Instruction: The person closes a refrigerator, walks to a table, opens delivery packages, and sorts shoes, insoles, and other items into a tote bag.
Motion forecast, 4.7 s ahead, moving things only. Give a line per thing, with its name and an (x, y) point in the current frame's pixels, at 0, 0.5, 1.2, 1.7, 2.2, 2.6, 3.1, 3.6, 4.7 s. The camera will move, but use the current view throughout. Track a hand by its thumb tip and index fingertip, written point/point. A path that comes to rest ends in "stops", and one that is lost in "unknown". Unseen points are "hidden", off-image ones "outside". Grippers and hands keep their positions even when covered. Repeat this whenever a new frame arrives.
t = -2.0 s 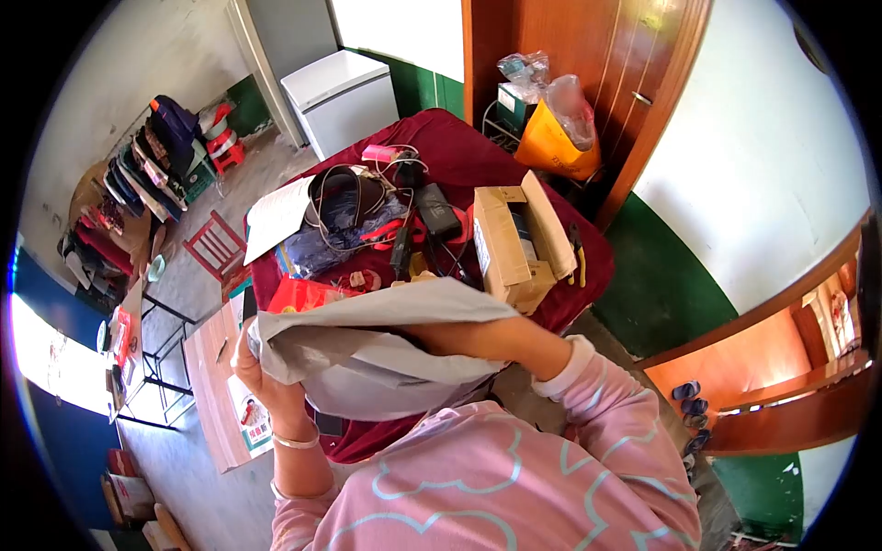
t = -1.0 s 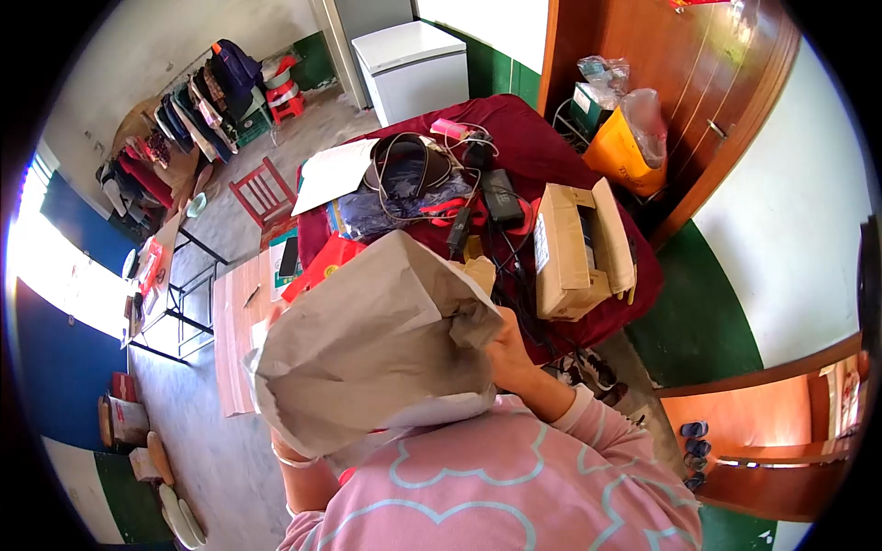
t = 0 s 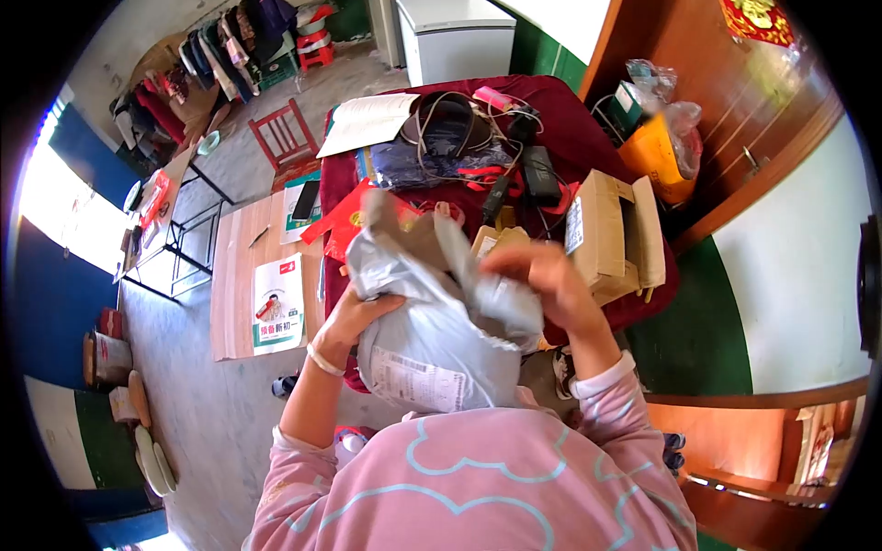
grey plastic mailer bag: (434, 324) (421, 352) (466, 347) (587, 330) (692, 308) (721, 288) (633, 218) (631, 154) (620, 144)
left hand: (399, 301)/(401, 273) (402, 303)/(414, 284) (425, 343)/(418, 288) (532, 349)/(494, 287) (679, 316)/(653, 261) (704, 289)/(686, 236) (602, 218)/(577, 185) (664, 186)/(636, 171) (649, 163)/(617, 135)
right hand: (524, 278)/(489, 264) (432, 348)/(413, 269) (474, 354)/(474, 259) (627, 382)/(643, 302) (709, 346)/(706, 307) (740, 332)/(742, 292) (751, 224)/(728, 194) (681, 154)/(681, 146) (670, 139)/(674, 133)

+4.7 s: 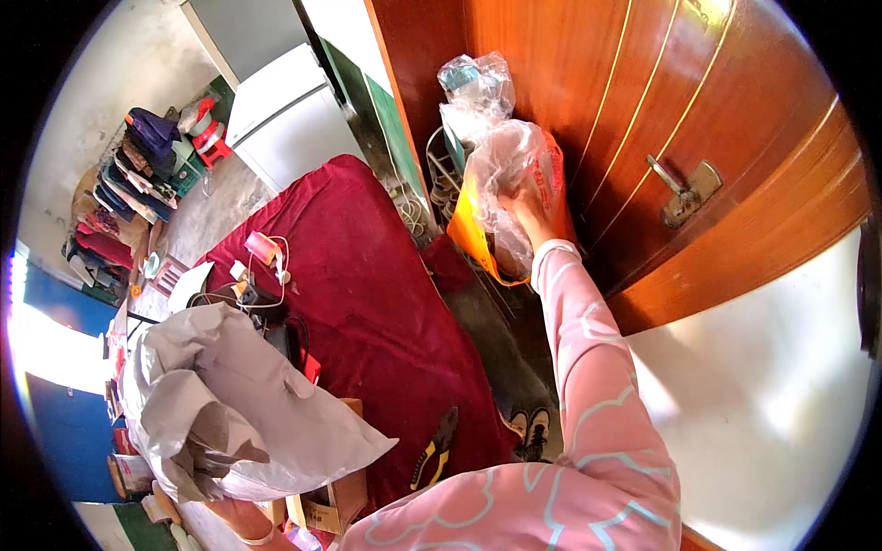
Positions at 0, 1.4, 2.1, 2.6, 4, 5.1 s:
grey plastic mailer bag: (241, 410) (248, 393) hidden hidden hidden (270, 346)
orange tote bag: (499, 223) (499, 223) (499, 223) (499, 223) (499, 223) (488, 246)
clear plastic bag with red print: (515, 182) (513, 156) (517, 163) (511, 169) (544, 146) (537, 76)
left hand: (227, 477)/(188, 460) (205, 460)/(202, 439) unknown
right hand: (496, 194)/(510, 173) (533, 163)/(535, 160) (542, 152)/(540, 159) (510, 169)/(508, 160) (590, 109)/(568, 100) (600, 16)/outside

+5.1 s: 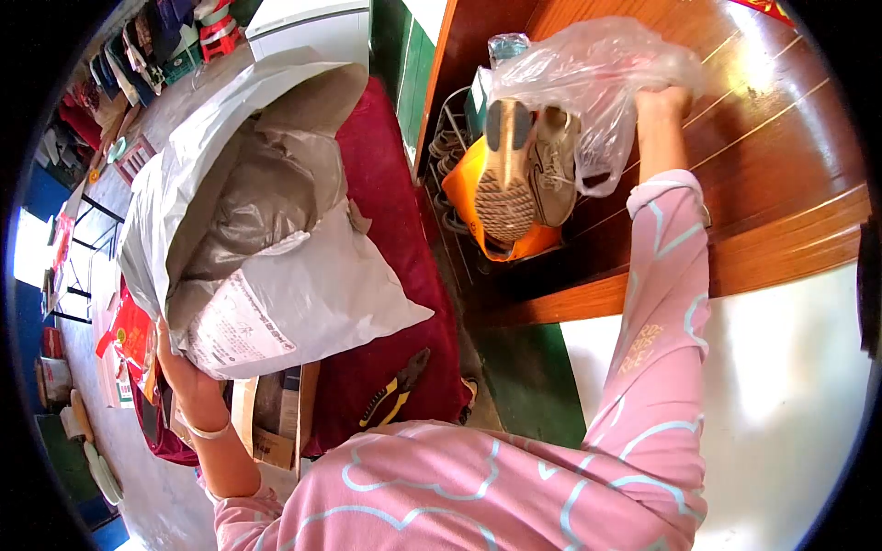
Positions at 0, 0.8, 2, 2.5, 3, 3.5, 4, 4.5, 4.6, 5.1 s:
grey plastic mailer bag: (269, 234) (223, 271) (225, 266) (218, 273) (233, 263) (148, 306) (164, 340) (309, 275) (319, 288) (372, 308)
orange tote bag: (503, 204) (456, 209) (476, 203) (461, 195) (496, 158) (386, 157) (374, 164) (421, 167) stops
clear plastic bag with red print: (599, 83) (532, 166) (479, 187) (525, 131) (587, 72) outside outside (521, 19) (521, 21) (543, 34)
pair of beige sneakers: (528, 172) (424, 186) hidden (447, 192) (500, 160) (416, 168) (420, 175) (403, 169) (406, 174) (426, 169)
folded brown paper card: hidden hidden hidden hidden hidden (429, 95) (420, 102) (403, 92) (403, 100) (418, 107)
left hand: (159, 314)/(173, 290) (148, 348)/(159, 323) (150, 327)/(160, 309) (149, 344)/(156, 321) (166, 328)/(178, 301) (147, 377)/(158, 344) (157, 357)/(171, 318) (237, 269)/(274, 198) (272, 272)/(308, 205) (370, 279)/(391, 240)
right hand: (682, 69)/(670, 48) (508, 202)/(509, 190) (445, 223)/(445, 203) (504, 156)/(506, 151) (575, 108)/(579, 106) (528, 50)/(524, 43) (554, 49)/(559, 28) (550, 68)/(562, 49) (549, 71)/(559, 52) (561, 83)/(575, 65)

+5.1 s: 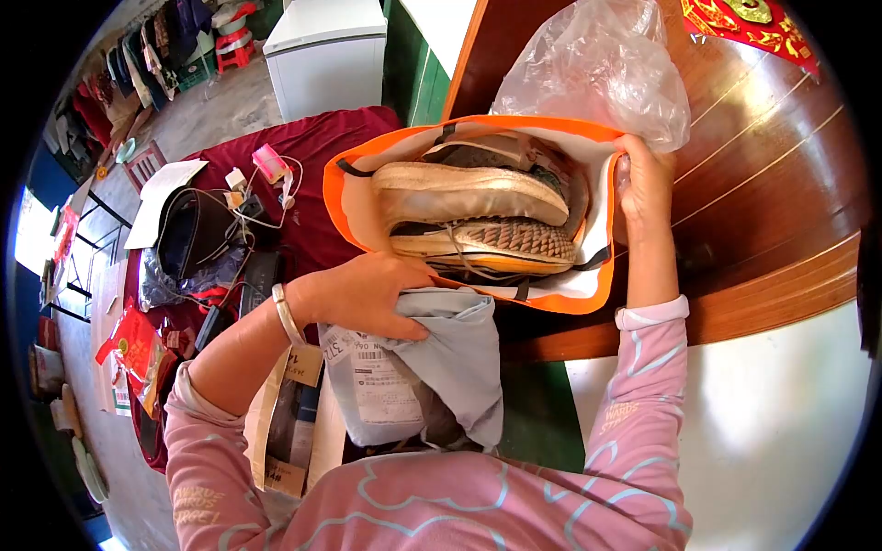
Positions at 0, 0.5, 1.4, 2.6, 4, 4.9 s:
grey plastic mailer bag: (413, 365) (352, 298) (291, 277) (313, 282) (328, 275) (321, 265)
orange tote bag: (475, 214) (447, 171) (372, 181) (375, 185) (392, 187) (378, 185)
clear plastic bag with red print: (595, 80) (582, 83) (414, 373) (395, 392) stops
pair of beige sneakers: (475, 218) (439, 181) (368, 194) (353, 204) (478, 262) (481, 255)
folded brown paper card: (475, 150) (458, 128) (372, 146) (388, 150) (399, 152) (384, 147)
left hand: (414, 335)/(434, 293) (323, 263)/(348, 211) (275, 241)/(294, 208) (295, 258)/(318, 209) stops
right hand: (616, 136)/(630, 118) (590, 133)/(599, 111) (388, 399)/(376, 385) (387, 238)/(395, 191) (487, 283)/(493, 281) (475, 291)/(482, 291)

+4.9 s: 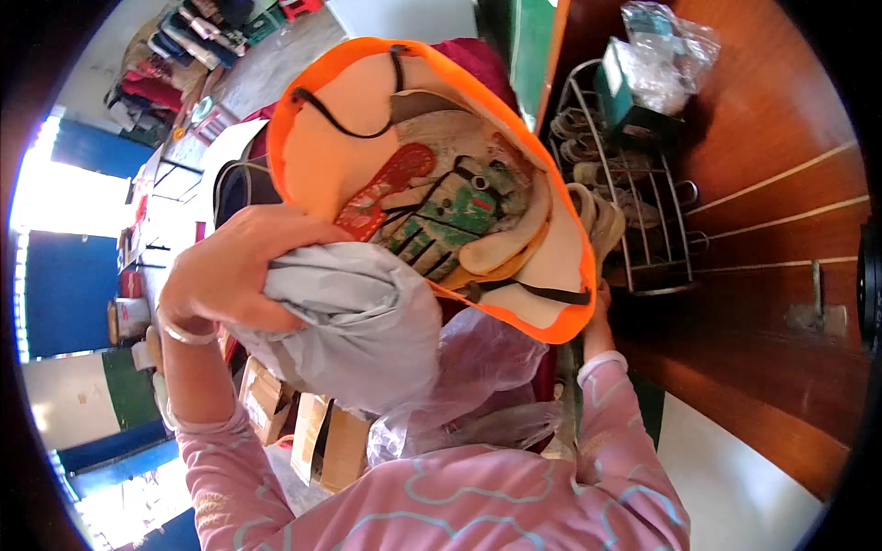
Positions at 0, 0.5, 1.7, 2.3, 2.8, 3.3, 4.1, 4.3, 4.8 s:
grey plastic mailer bag: (345, 328) (367, 331) (370, 327) (373, 322) (379, 325) stops
orange tote bag: (434, 186) (474, 194) stops
pair of beige sneakers: (595, 227) (589, 255) (593, 255) (599, 246) (592, 253) (591, 267) (668, 227) (670, 207) (572, 222)
folded brown paper card: (438, 121) (474, 121) (461, 119) (458, 120) (460, 119) (465, 120) stops
red embroidered insole: (384, 190) (434, 194) (445, 193) (444, 188) (448, 195) (448, 195) (438, 189) (434, 190) (446, 191)
left hand: (295, 322)/(341, 243) (292, 329)/(336, 239) (303, 324)/(334, 237) (320, 320)/(338, 235) (320, 314)/(338, 230) (300, 317)/(334, 228) (303, 307)/(345, 229) (302, 305)/(343, 229) (308, 308)/(346, 225)
right hand: (583, 272)/(590, 270) (582, 280)/(583, 275) (586, 273)/(599, 291) (590, 264)/(602, 277) (586, 274)/(598, 284) (591, 300)/(584, 293) (658, 246)/(658, 245) (662, 227)/(661, 225) (575, 256)/(585, 244)

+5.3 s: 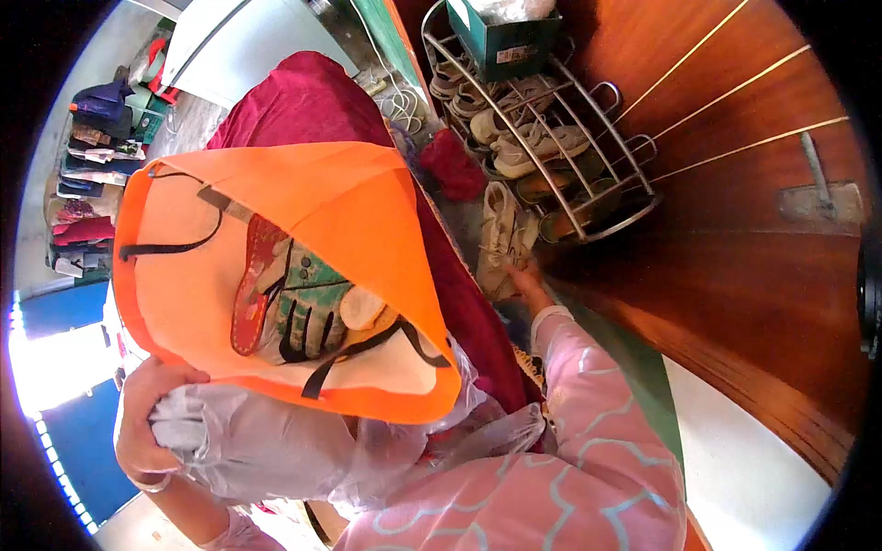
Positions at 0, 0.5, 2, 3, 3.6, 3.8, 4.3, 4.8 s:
grey plastic mailer bag: (255, 445) (219, 412) (228, 504) (243, 507) (236, 500) (237, 498) (234, 497) (239, 491)
orange tote bag: (287, 278) (298, 272) (159, 402) (167, 352) (169, 346) (171, 341) (182, 333) (210, 335)
folded brown paper card: (227, 207) hidden (116, 359) (246, 192) (271, 336) (207, 398) (198, 357) (216, 340)
red embroidered insole: (258, 284) hidden (148, 410) (156, 376) (157, 368) (236, 298) (257, 215) hidden
left hand: (203, 459)/(185, 383) (214, 416)/(188, 364) (219, 507)/(194, 457) (245, 527)/(218, 485) (244, 522)/(214, 477) (244, 520)/(216, 478) (237, 518)/(210, 478) (236, 504)/(208, 463)
right hand: (504, 263)/(515, 257) (523, 231)/(526, 238) (218, 338)/(198, 328) (281, 186)/(263, 161) (280, 359)/(290, 342) (258, 335)/(241, 301) (260, 263)/(248, 254) (248, 221)/(229, 223)

